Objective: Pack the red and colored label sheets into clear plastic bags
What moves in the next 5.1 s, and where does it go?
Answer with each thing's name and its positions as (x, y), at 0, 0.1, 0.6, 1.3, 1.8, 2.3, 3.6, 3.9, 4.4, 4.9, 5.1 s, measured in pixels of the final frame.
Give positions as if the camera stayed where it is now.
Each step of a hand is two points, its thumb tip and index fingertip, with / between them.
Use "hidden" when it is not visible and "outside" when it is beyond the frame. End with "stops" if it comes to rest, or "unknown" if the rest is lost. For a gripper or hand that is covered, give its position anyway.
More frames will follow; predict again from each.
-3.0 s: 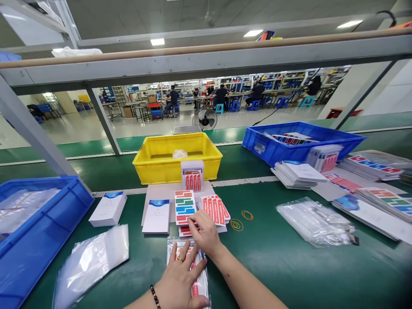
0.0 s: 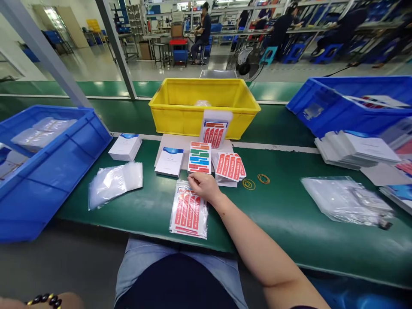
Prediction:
clear plastic bag: hidden hidden hidden (114, 178) (119, 184) (166, 187) (186, 194) (186, 196) (177, 196) (198, 194) (199, 196)
white card with blue header: (170, 160) (170, 160) (170, 160) (170, 160) (170, 160) (170, 160) (170, 160) (170, 160) (163, 157) (181, 188) (182, 189)
right hand: (189, 178)/(188, 181) (189, 178)/(188, 181) (190, 177)/(188, 180) (191, 176)/(189, 178) (182, 188)/(180, 194) (187, 182)/(179, 173) (194, 192)/(201, 192) (178, 171)/(175, 173) (178, 158)/(173, 157) (199, 166)/(196, 156) (198, 168)/(196, 160)

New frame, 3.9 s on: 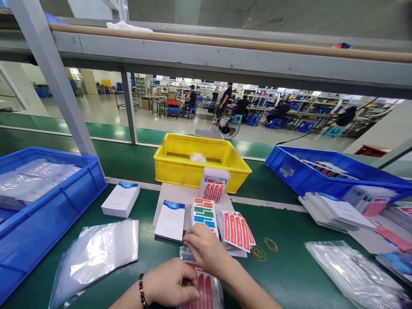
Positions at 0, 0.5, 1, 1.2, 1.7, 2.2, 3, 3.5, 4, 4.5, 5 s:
clear plastic bag: (201, 283) (195, 288) (221, 286) (223, 290) (226, 287) (228, 284) (207, 308) (204, 303) (203, 289) (205, 304) (203, 299)
white card with blue header: (171, 219) (170, 219) (196, 270) (196, 272) (195, 297) (195, 303) (214, 299) hidden hidden hidden hidden
multicolored label sheet: (205, 215) (205, 215) (203, 217) (205, 219) (195, 261) (194, 265) (210, 234) (219, 220) (208, 232) (204, 283) (203, 275)
red label sheet: (236, 230) (236, 230) (236, 230) (236, 230) (236, 230) (237, 223) (208, 261) (213, 245) (207, 260) outside outside
left hand: (196, 293)/(194, 300) (182, 248)/(201, 271) (194, 270)/(205, 258) (196, 268)/(208, 265) (191, 238)/(205, 247) (196, 249)/(197, 252) (208, 280)/(211, 281) (200, 270)/(197, 279) (203, 267)/(201, 276) (203, 268)/(197, 265) (198, 260)/(193, 259)
right hand: (188, 240)/(185, 243) (190, 225)/(184, 223) (210, 233)/(205, 220) (208, 234)/(205, 223) (212, 275)/(205, 270) (246, 237)/(236, 234) (225, 250)/(218, 244) (227, 235)/(225, 230) (221, 248)/(218, 229) (211, 272)/(205, 262) (210, 260)/(212, 267)

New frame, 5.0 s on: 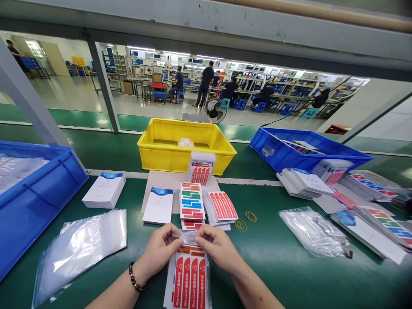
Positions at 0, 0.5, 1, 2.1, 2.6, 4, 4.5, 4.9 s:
clear plastic bag: (189, 273) (190, 273) (182, 277) (199, 276) stops
clear plastic bag: hidden hidden hidden (147, 251) (158, 249) (186, 265) (183, 272) (191, 262)
white card with blue header: (158, 205) (158, 205) (158, 205) (158, 205) (158, 205) (158, 205) (158, 204) (175, 236)
left hand: (184, 241)/(179, 240) (184, 240)/(179, 244) (185, 244)/(182, 251) (146, 253)/(140, 264) (182, 234)/(176, 247) (173, 255)/(169, 260) (185, 263)/(174, 270) (164, 225)/(176, 226)
right hand: (196, 239)/(198, 244) (196, 241)/(198, 246) (186, 243)/(190, 252) (176, 260)/(170, 240) (181, 249)/(174, 239) (182, 232)/(179, 241) (166, 216)/(166, 220) (198, 221)/(190, 215)

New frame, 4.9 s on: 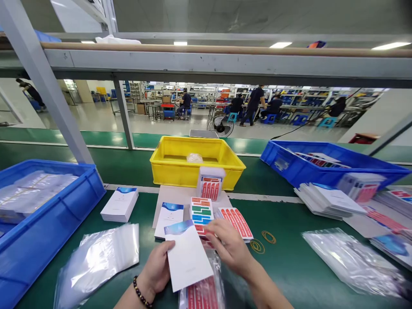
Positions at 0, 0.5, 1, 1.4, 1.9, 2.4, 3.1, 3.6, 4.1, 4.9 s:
clear plastic bag: (205, 283) (218, 281) (222, 289) (220, 283) (223, 284) (224, 287) (227, 274) (204, 285) (204, 288) (205, 284)
white card with blue header: (187, 254) (192, 268) (193, 278) (193, 269) hidden hidden hidden hidden hidden hidden
multicolored label sheet: (202, 215) (204, 211) (202, 217) (200, 224) (190, 262) (191, 264) (180, 233) (195, 225) (209, 217) (204, 223)
red label sheet: (237, 221) (237, 221) (237, 221) (237, 221) (233, 221) (232, 218) (193, 252) (208, 237) (206, 241) (203, 249)
left hand: (176, 240)/(188, 243) (189, 250)/(197, 252) (192, 265)/(200, 270) (183, 238)/(200, 248) (191, 247)/(194, 253) (192, 247)/(194, 249) (192, 247)/(200, 253) (197, 261)/(197, 263) (196, 263)/(195, 272) (193, 257)/(195, 267)
right hand: (209, 237)/(201, 231) (214, 222)/(207, 222) (206, 234)/(206, 231) (219, 242)/(210, 238) (230, 231)/(238, 232) (239, 229)/(239, 232) (184, 287)/(185, 280) (219, 229)/(216, 225) (217, 229)/(216, 226) unknown

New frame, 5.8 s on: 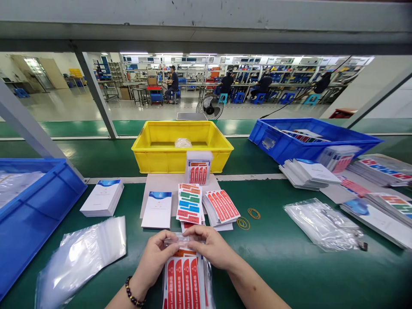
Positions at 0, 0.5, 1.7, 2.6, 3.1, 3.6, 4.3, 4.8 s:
clear plastic bag: (183, 275) (183, 276) (185, 274) (185, 267) (188, 259) (186, 262) (186, 280) (186, 280)
multicolored label sheet: (185, 253) (184, 254) (181, 252) (181, 244) (180, 250) hidden hidden hidden
red label sheet: (182, 282) (182, 283) (184, 281) (184, 272) (187, 265) (185, 268) (187, 283) (187, 283)
left hand: (178, 242)/(176, 240) (177, 244)/(176, 244) (177, 240)/(172, 247) (168, 232)/(165, 241) unknown
right hand: (188, 245)/(182, 239) (186, 246)/(184, 245) (189, 240)/(191, 245) (192, 237)/(194, 237) (186, 241)/(187, 242) (183, 242)/(184, 246) (179, 253)/(182, 255) (187, 257)/(183, 263)

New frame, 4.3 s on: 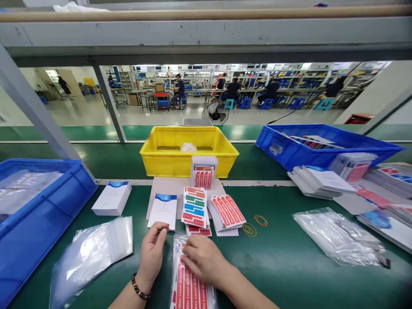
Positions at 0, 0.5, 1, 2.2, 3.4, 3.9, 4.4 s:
clear plastic bag: hidden (92, 259) (95, 255) (162, 266) (187, 271) (177, 279) (204, 265)
white card with blue header: (163, 210) (163, 210) (163, 210) (163, 210) (163, 210) (160, 210) (181, 255)
left hand: (166, 228)/(168, 227) (123, 241)/(128, 240) (108, 254)/(100, 268) (185, 248)/(178, 260) (178, 262)/(173, 268) (179, 258)/(179, 272) (171, 247)/(182, 238)
right hand: (184, 255)/(187, 257) (191, 259)/(187, 265) (187, 255)/(185, 261) (186, 246)/(194, 259) (188, 235)/(184, 241) (167, 221)/(167, 226) (199, 224)/(194, 216)

